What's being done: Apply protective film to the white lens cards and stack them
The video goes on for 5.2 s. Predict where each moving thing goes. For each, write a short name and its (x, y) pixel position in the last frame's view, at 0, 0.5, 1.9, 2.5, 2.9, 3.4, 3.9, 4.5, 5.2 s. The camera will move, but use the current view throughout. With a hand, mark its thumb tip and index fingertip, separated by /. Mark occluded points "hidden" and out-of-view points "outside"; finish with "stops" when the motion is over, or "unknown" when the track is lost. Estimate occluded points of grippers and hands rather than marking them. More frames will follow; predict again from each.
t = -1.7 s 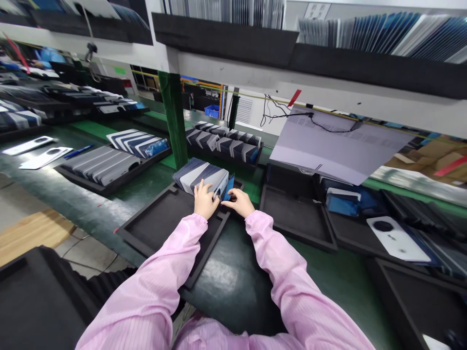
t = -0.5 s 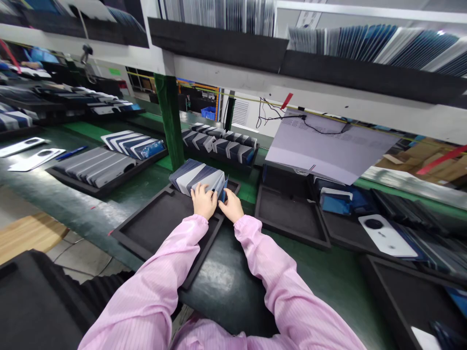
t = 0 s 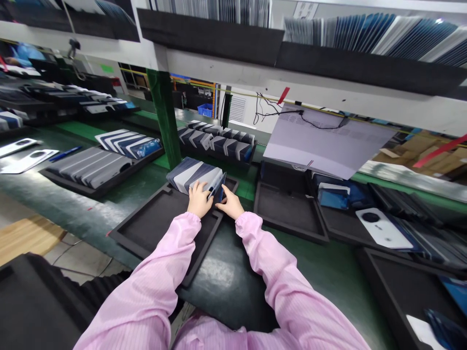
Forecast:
white lens card with black camera ring: (212, 181) (201, 174) (211, 178) (214, 181) (217, 178) (214, 181) (208, 180) (207, 176) (245, 184)
left hand: (213, 197)/(214, 197) (188, 179)/(191, 178) (203, 182)/(197, 178) (191, 178)/(197, 182) (195, 180)/(200, 179) (208, 186)/(201, 181) (197, 180)/(196, 182) (203, 185)/(195, 178) (230, 206)/(224, 182)
right hand: (217, 205)/(220, 184) (224, 204)/(230, 187) (213, 206)/(218, 188) (212, 207)/(215, 192) (214, 206)/(217, 192) (214, 206)/(216, 194) (214, 206)/(217, 194) (225, 196)/(226, 179) unknown

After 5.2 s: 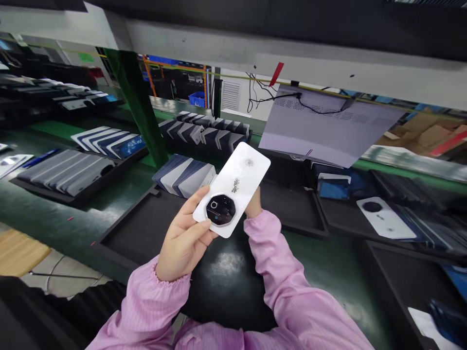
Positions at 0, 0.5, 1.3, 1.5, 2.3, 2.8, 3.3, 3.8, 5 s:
white lens card with black camera ring: (232, 189) (282, 240) (401, 349) (379, 339) (298, 259) (194, 214) (171, 209) (181, 220) (198, 186)
left hand: (214, 218)/(208, 188) (232, 240)/(220, 199) (286, 222)/(327, 220) (298, 230)/(338, 245) (271, 225)/(262, 199) (174, 189)/(169, 184) (163, 194)/(164, 188) (181, 197)/(177, 191) (196, 202)/(195, 201)

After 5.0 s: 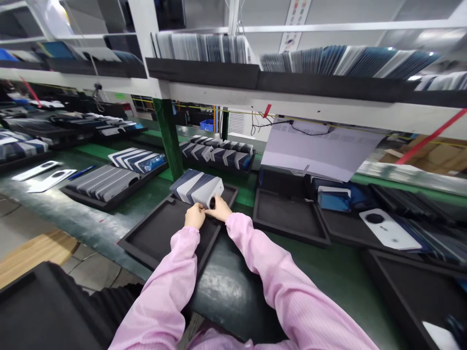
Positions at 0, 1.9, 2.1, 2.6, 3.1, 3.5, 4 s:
stack of blue-backed white lens cards: hidden hidden outside outside (330, 284) (319, 276) (312, 265)

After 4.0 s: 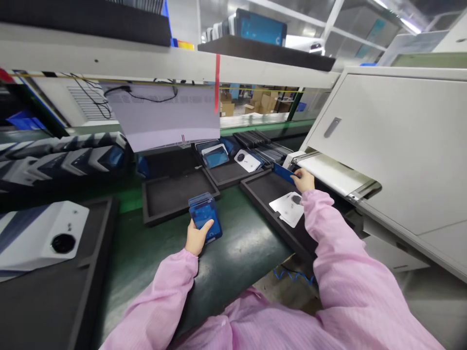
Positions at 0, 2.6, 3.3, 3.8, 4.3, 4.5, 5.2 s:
stack of blue-backed white lens cards: (205, 216) (200, 216) (200, 212) (206, 218) (206, 216) (199, 212) (198, 222)
small bunch of white lens cards: (289, 208) (251, 216) (220, 229) hidden hidden hidden hidden
left hand: (212, 219)/(205, 214) (209, 224)/(205, 219) (211, 225)/(203, 216) (223, 237)/(215, 219) (215, 236)/(208, 213) (212, 240)/(198, 207) (211, 235)/(184, 218)
right hand: (290, 174)/(291, 175) (262, 204)/(263, 191) (223, 217)/(219, 204) (204, 244)/(217, 211) (209, 235)/(211, 197) (204, 238)/(207, 196) (199, 244)/(202, 210)

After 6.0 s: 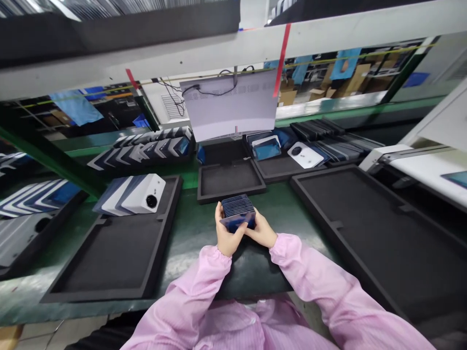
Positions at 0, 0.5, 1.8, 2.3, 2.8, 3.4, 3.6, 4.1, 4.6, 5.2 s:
stack of blue-backed white lens cards: (238, 212) (237, 210) (241, 214) (217, 211) (241, 235) (242, 232) (243, 226) (244, 225) (247, 218) (247, 222)
left hand: (245, 223)/(219, 202) (244, 219)/(225, 201) (250, 228)/(223, 205) (223, 213)/(221, 208) (234, 227)/(254, 229) (238, 233)/(247, 226) (235, 227)/(243, 224) (245, 235)/(251, 228) (251, 241)/(234, 219) (248, 236)/(236, 220)
right hand: (239, 229)/(241, 205) (270, 207)/(272, 203) (238, 231)/(238, 216) (225, 236)/(228, 226) (241, 216)/(242, 204) (245, 216)/(245, 199) (246, 211)/(247, 198) (252, 212)/(249, 193) (252, 217)/(254, 194) (255, 229)/(256, 191)

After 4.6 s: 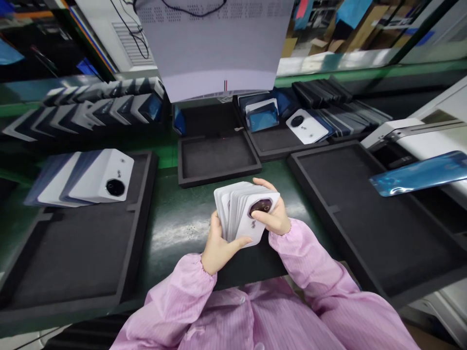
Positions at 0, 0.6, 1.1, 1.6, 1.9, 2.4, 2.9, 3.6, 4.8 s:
stack of blue-backed white lens cards: (244, 212) (245, 218) (247, 237) (243, 234) (243, 233) (245, 232) (245, 231) (240, 236) (234, 237)
left hand: (248, 238)/(227, 209) (245, 234)/(230, 212) (247, 248)/(245, 227) (243, 242)/(244, 228) (242, 239)/(244, 228) (244, 246)/(246, 232) (244, 249)/(249, 236) (245, 244)/(247, 223) (242, 242)/(244, 222)
right hand: (253, 214)/(253, 181) (259, 236)/(258, 179) (256, 234)/(243, 184) (252, 231)/(239, 188) (249, 227)/(238, 190) (252, 241)/(240, 191) (258, 241)/(240, 192) (250, 207)/(245, 204) (243, 205)/(241, 206)

